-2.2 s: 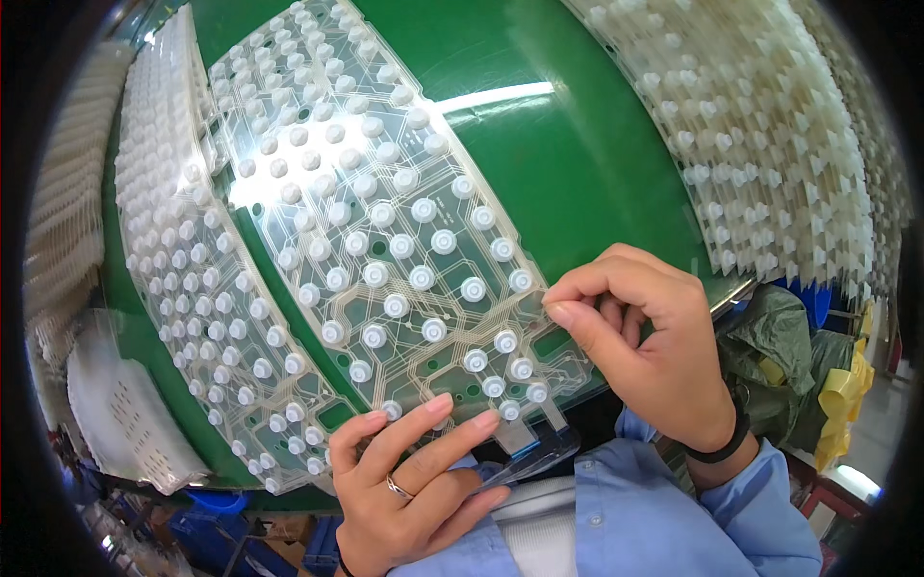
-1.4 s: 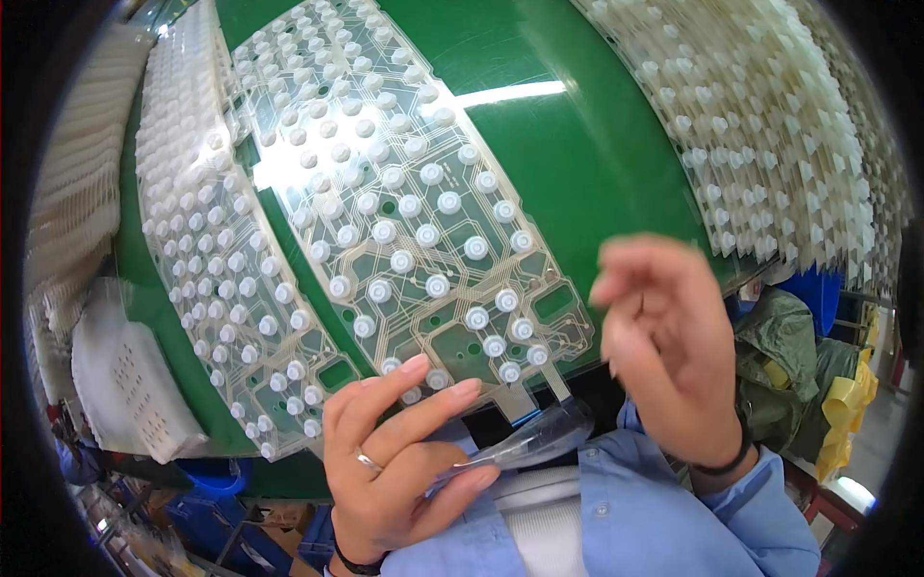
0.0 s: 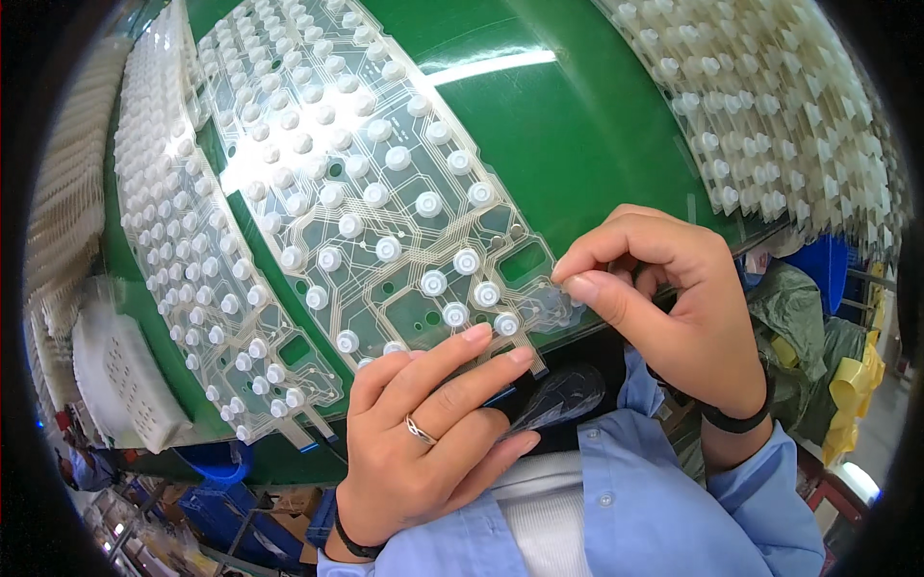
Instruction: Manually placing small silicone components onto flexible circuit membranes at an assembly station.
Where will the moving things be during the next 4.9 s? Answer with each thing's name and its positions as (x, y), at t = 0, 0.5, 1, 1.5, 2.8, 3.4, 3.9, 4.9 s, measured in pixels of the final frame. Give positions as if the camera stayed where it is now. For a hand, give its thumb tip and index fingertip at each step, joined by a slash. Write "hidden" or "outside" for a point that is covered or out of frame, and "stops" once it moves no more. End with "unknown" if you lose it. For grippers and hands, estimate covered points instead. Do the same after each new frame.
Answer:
transparent backing film: (556, 397) (557, 396) (554, 389) (523, 428) (432, 440) (433, 435) (430, 436) (472, 437)
left hand: (526, 437)/(481, 441) (527, 438)/(481, 442) (524, 431)/(486, 433) (488, 455)/(440, 457) (402, 469)/(349, 462) (406, 468)/(353, 462) (399, 461)/(352, 464) (424, 466)/(394, 469)
right hand: (584, 288)/(568, 277) (578, 284)/(564, 274) (585, 297)/(561, 272) (550, 411)/(513, 357) (380, 315)/(377, 305) (393, 302)/(385, 294) (395, 301)/(360, 258) (458, 369)/(441, 355)

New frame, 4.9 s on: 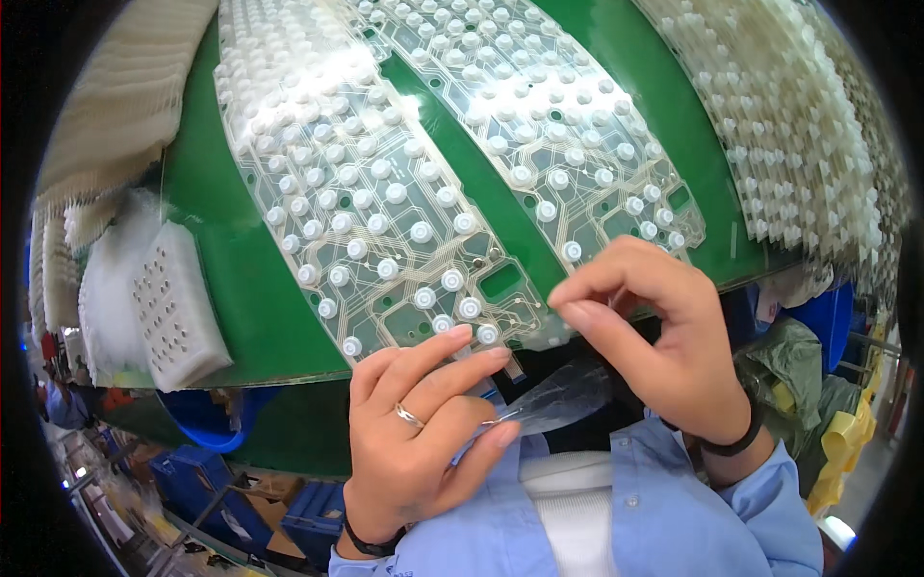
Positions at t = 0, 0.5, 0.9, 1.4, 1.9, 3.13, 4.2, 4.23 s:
clear keyboard membrane with white domes: (541, 101) (541, 101) (541, 101) (541, 101) (541, 101) (545, 125) hidden hidden
clear keyboard membrane with white domes: (354, 180) (354, 180) (354, 180) (354, 180) (354, 180) (354, 180) (390, 158) (389, 161)
transparent backing film: (560, 397) (549, 399) (551, 401) (550, 401) (550, 401) (519, 420) (473, 469) (474, 472)
right hand: (576, 320)/(566, 305) (547, 303)/(539, 293) (550, 298)/(540, 291) (555, 305)/(541, 286) (557, 304)/(538, 285) (633, 316)/(613, 261) (565, 316)/(541, 315) (562, 318)/(543, 314)

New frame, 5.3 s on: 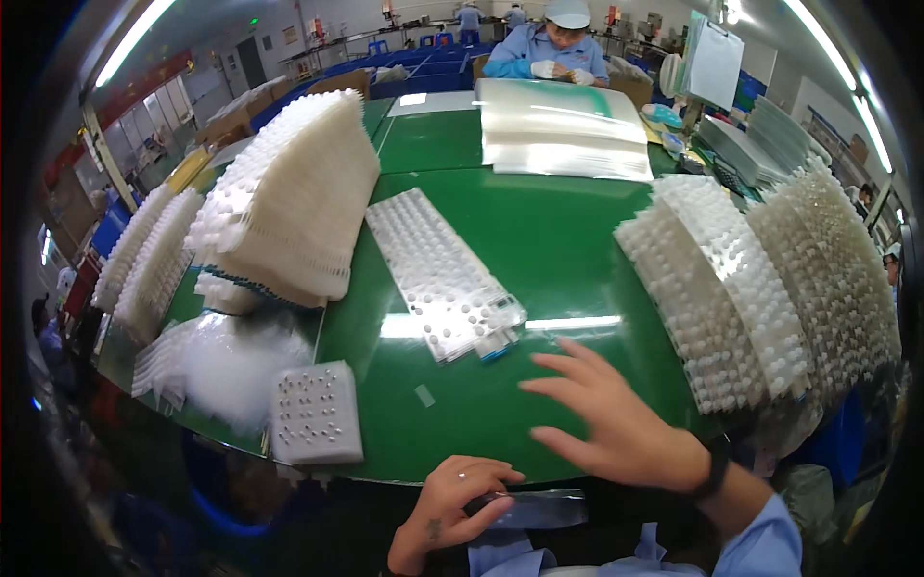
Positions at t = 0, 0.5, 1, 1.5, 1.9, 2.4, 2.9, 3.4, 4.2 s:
clear keyboard membrane with white domes: (440, 274) (427, 327) (561, 326) (544, 346) (542, 347) (545, 361) stops
clear keyboard membrane with white domes: (445, 286) (426, 339) (449, 346) (443, 370) (456, 362) (446, 359) stops
transparent backing film: (541, 508) (545, 526) (503, 485) (525, 523) (530, 501) (596, 522) (600, 499) stops
left hand: (507, 503)/(499, 499) (503, 516)/(495, 510) (481, 471)/(475, 468) (500, 520)/(485, 516) (498, 505)/(485, 502) (588, 536)/(566, 526) (578, 514)/(555, 502) (575, 518)/(553, 510) (576, 522)/(550, 514)
right hand: (554, 425)/(549, 366) (490, 374)/(466, 361) (609, 429)/(572, 403) (543, 477)/(546, 427) (560, 469)/(554, 432) (589, 524)/(592, 511) (645, 431)/(643, 428) (624, 416)/(624, 414) (624, 417)/(624, 415)

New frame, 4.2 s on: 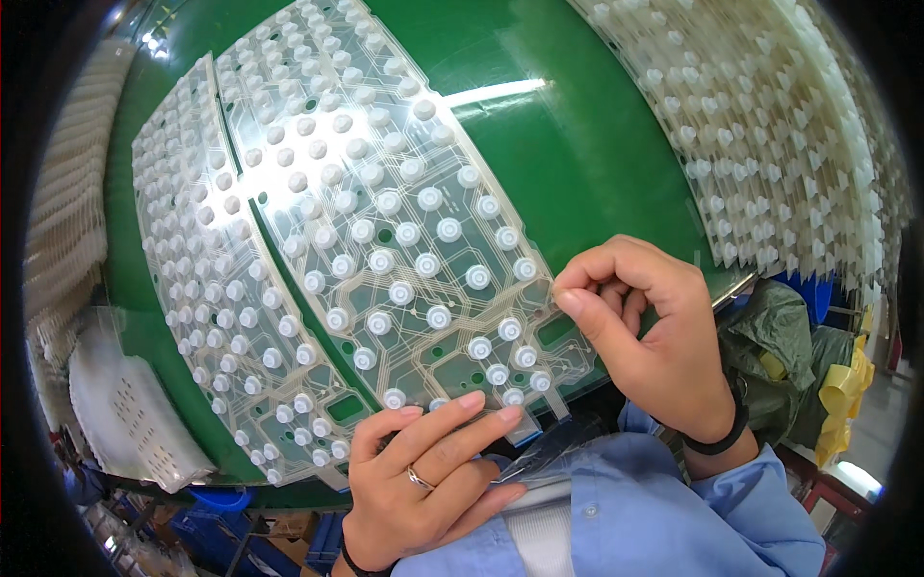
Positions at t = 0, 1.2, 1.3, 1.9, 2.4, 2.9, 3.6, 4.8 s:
transparent backing film: (552, 450) (518, 500) (523, 505) (571, 513) (579, 492) (572, 425) (575, 425) (582, 436)
left hand: (517, 487)/(471, 485) (534, 515)/(497, 489) (538, 515)/(505, 485) (568, 506)/(537, 504) (572, 515)/(511, 506) (544, 464)/(511, 467) (548, 465)/(512, 467) (533, 481)/(496, 481)
right hand: (572, 295)/(571, 291) (562, 509)/(554, 473) (565, 512)/(551, 491) (575, 512)/(587, 496) (655, 381)/(656, 370) (597, 342)/(596, 338) (596, 335)/(592, 331) (641, 334)/(650, 312)

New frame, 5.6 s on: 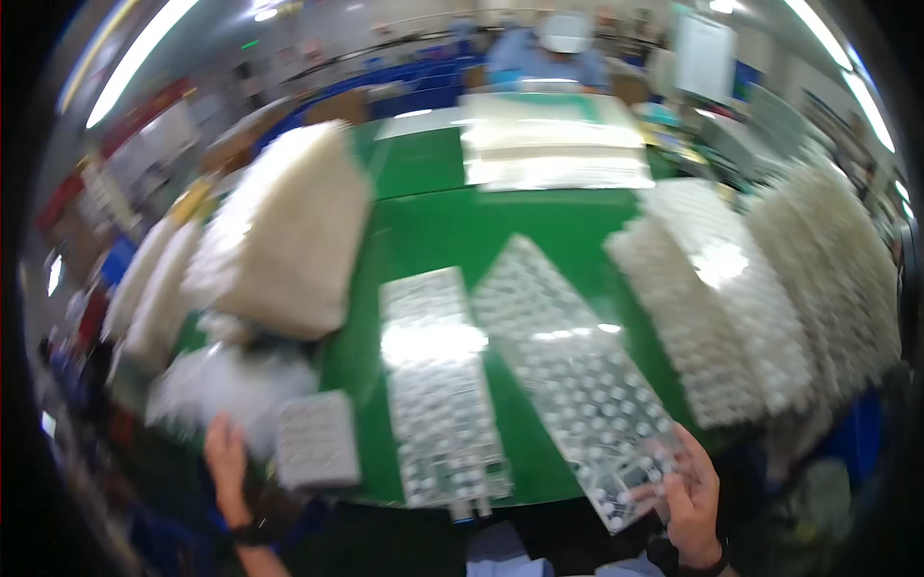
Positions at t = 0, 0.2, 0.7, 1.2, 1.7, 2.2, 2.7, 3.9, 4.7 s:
clear keyboard membrane with white domes: (577, 375) (720, 295) hidden hidden hidden hidden hidden hidden hidden
clear sheet of small metal dome stickers: (315, 440) (315, 440) (315, 440) (308, 439) (549, 556) (566, 541) (554, 541) (567, 539) (566, 536)
left hand: (233, 434)/(224, 418) (232, 433)/(224, 419) (289, 470)/(277, 452) (359, 475)/(343, 453) (533, 534)/(537, 504) (539, 545)/(538, 524) (517, 551)/(509, 541) (536, 553)/(522, 546) (543, 552)/(526, 543)
right hand: (669, 475)/(681, 427) (791, 423)/(810, 361) (814, 395)/(837, 362) (503, 537)/(496, 483) (575, 519)/(565, 498) (579, 534)/(576, 511) (582, 530)/(580, 514) (583, 473)/(583, 471) (578, 470)/(576, 466)

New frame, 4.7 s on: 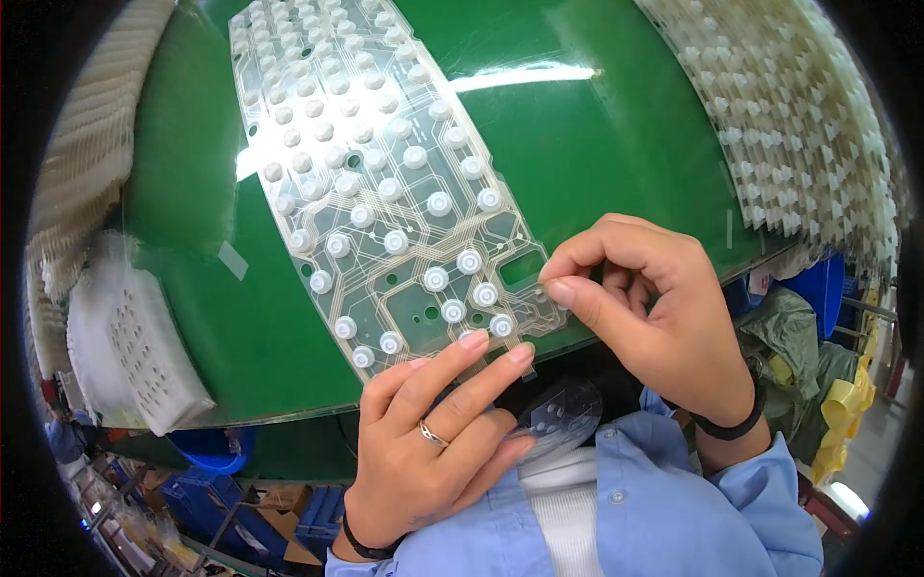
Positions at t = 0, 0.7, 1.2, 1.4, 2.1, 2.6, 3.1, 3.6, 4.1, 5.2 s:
clear keyboard membrane with white domes: (368, 156) (368, 156) (368, 156) (368, 156) (368, 156) (368, 156) (390, 155) (384, 159) (384, 159) (396, 161)
clear sheet of small metal dome stickers: (559, 418) (553, 418) (550, 428) (549, 432) (544, 449) (553, 449) (560, 433) (552, 438) (552, 436) hidden
right hand: (567, 292)/(561, 282) (572, 302)/(559, 280) (570, 303)/(557, 282) (568, 300)/(555, 280) (590, 446)/(583, 405) (598, 428)/(605, 413) (613, 273)/(605, 263) (586, 267)/(584, 263) (584, 265)/(582, 257) (646, 366)/(634, 313)

